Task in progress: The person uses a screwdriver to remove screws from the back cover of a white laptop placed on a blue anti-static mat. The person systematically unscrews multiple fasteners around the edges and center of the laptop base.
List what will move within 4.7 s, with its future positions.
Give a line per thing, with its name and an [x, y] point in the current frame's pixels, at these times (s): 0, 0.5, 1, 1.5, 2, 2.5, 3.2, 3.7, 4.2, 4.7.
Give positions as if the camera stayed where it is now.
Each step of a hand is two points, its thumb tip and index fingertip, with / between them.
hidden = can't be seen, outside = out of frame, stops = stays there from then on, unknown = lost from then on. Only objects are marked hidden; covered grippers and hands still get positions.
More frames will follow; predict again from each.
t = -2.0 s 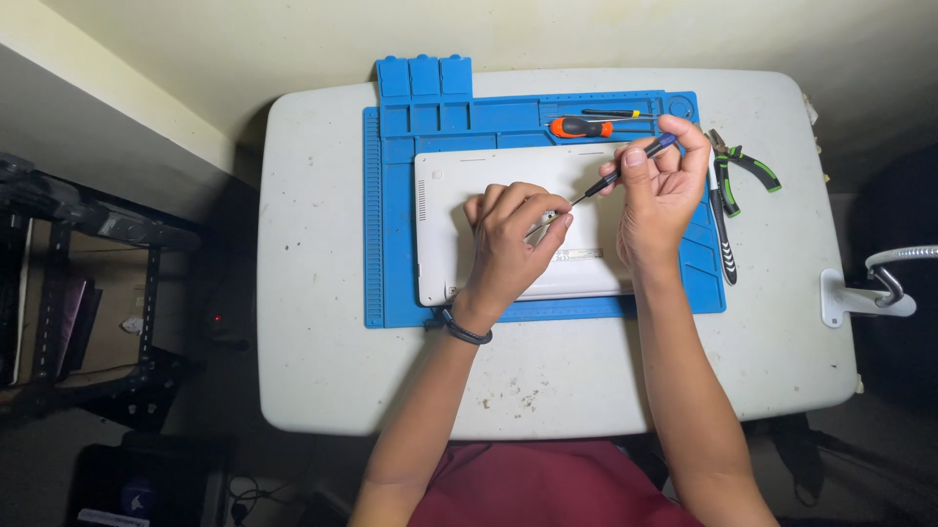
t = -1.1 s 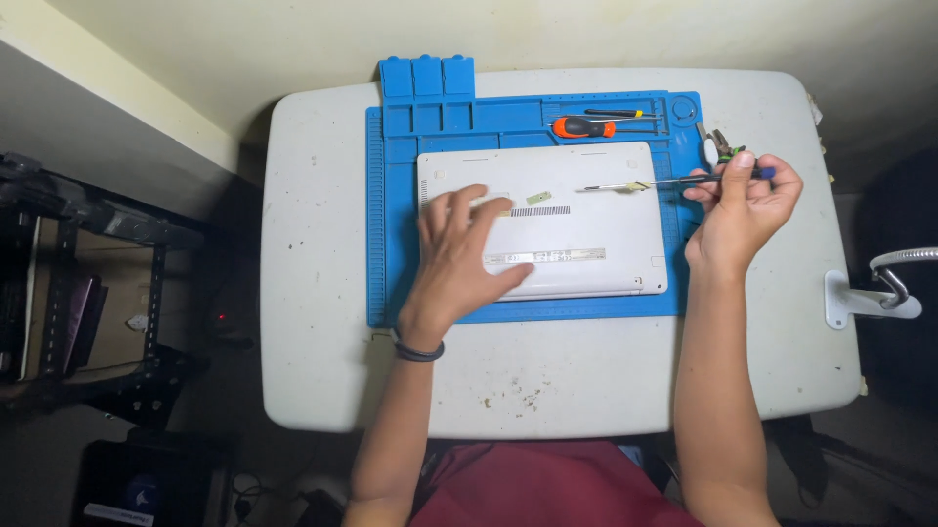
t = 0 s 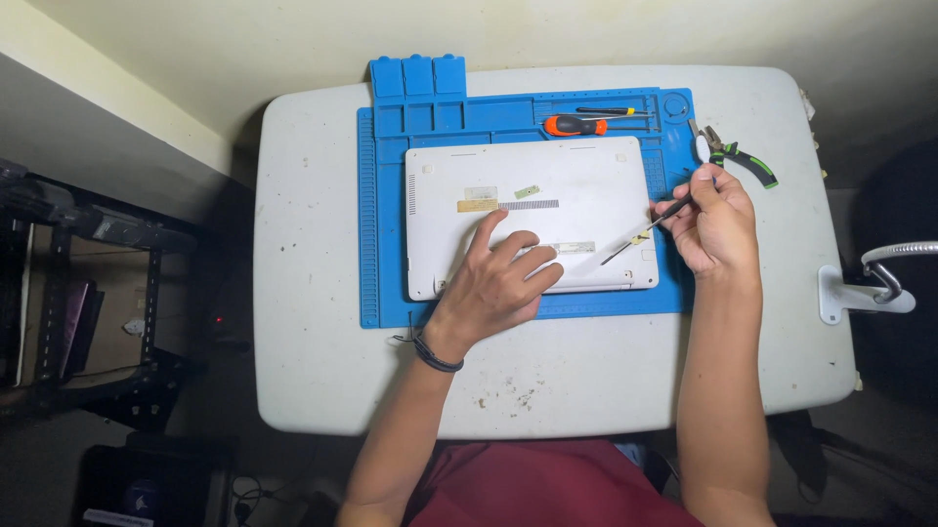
white laptop: [529, 218] [530, 216] [530, 214] [529, 214] [537, 201] [532, 206] [529, 204] [534, 199] stops
black screwdriver with blue cap: [657, 222] [681, 211] [720, 187] [654, 212] [666, 203] [646, 205] [676, 193] [789, 202] [803, 220] [799, 223]
left hand: [532, 280]/[560, 268] [528, 274]/[551, 268] [525, 261]/[544, 275] [533, 262]/[546, 275] [545, 252]/[549, 278] [529, 244]/[560, 252] [548, 237]/[558, 250] [551, 237]/[565, 244] stops
right hand: [707, 169]/[705, 169] [756, 154]/[766, 145] [831, 161]/[820, 150] [710, 171]/[699, 178] [723, 146]/[704, 161] [695, 156]/[691, 171] [765, 130]/[747, 138] [935, 177]/[881, 181] outside/[874, 213] outside/[877, 208]

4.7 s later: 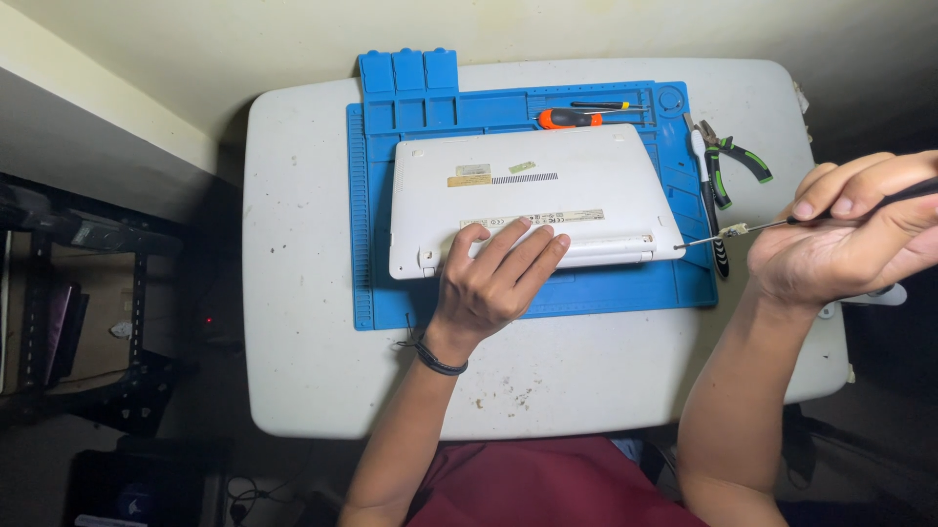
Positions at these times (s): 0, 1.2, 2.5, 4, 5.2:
black screwdriver with blue cap: [796, 221] [778, 210] [783, 206] [767, 195] [759, 187]
right hand: outside/[875, 205] [886, 194]/[913, 123] [849, 165]/[873, 149] [850, 151]/[867, 116] [846, 135]/[881, 73]

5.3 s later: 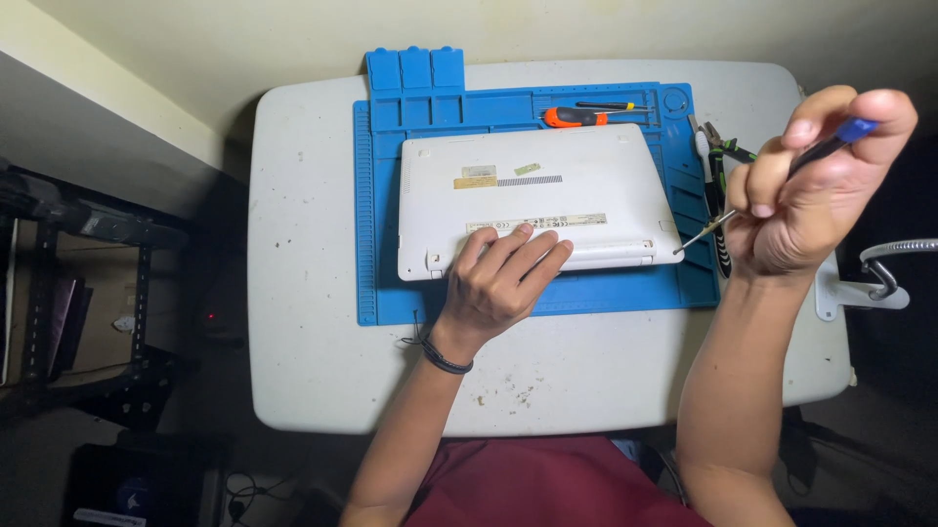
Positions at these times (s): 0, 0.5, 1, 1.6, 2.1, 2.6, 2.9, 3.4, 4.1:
black screwdriver with blue cap: [765, 195] [757, 196] [762, 186] [750, 190] [748, 187] [744, 191] [754, 190] [743, 200] [745, 194]
right hand: [841, 167]/[857, 107] [831, 161]/[846, 117] [841, 137]/[873, 80] [779, 159]/[829, 112] [792, 141]/[836, 100] [778, 148]/[820, 111] [806, 147]/[849, 110] [790, 173]/[815, 143] [792, 156]/[826, 130]

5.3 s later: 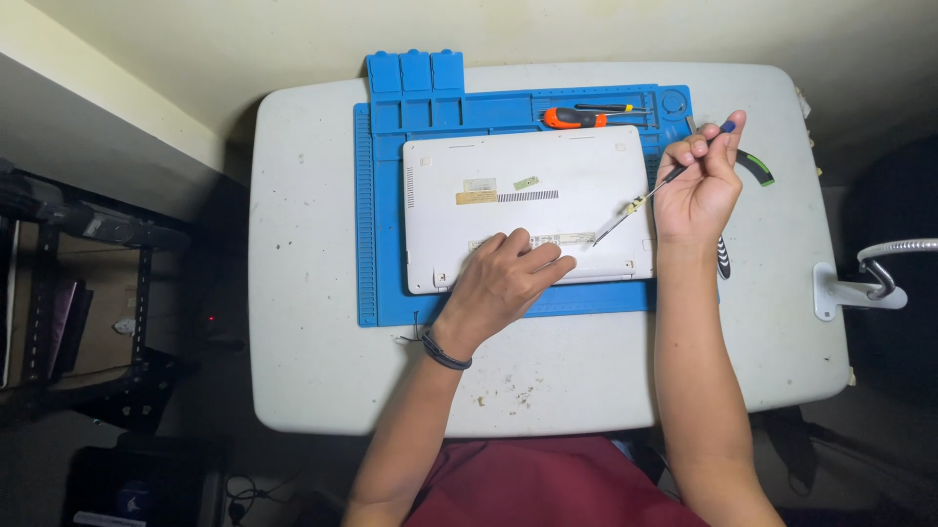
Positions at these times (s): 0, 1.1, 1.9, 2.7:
black screwdriver with blue cap: [663, 183] [638, 184] [589, 193] [688, 183]
left hand: [540, 271]/[571, 264] [569, 270]/[564, 257] [564, 229]/[556, 239] [444, 193]/[431, 174]
right hand: [727, 135]/[737, 113] [698, 134]/[709, 107] [612, 139]/[624, 106] [691, 119]/[682, 93]

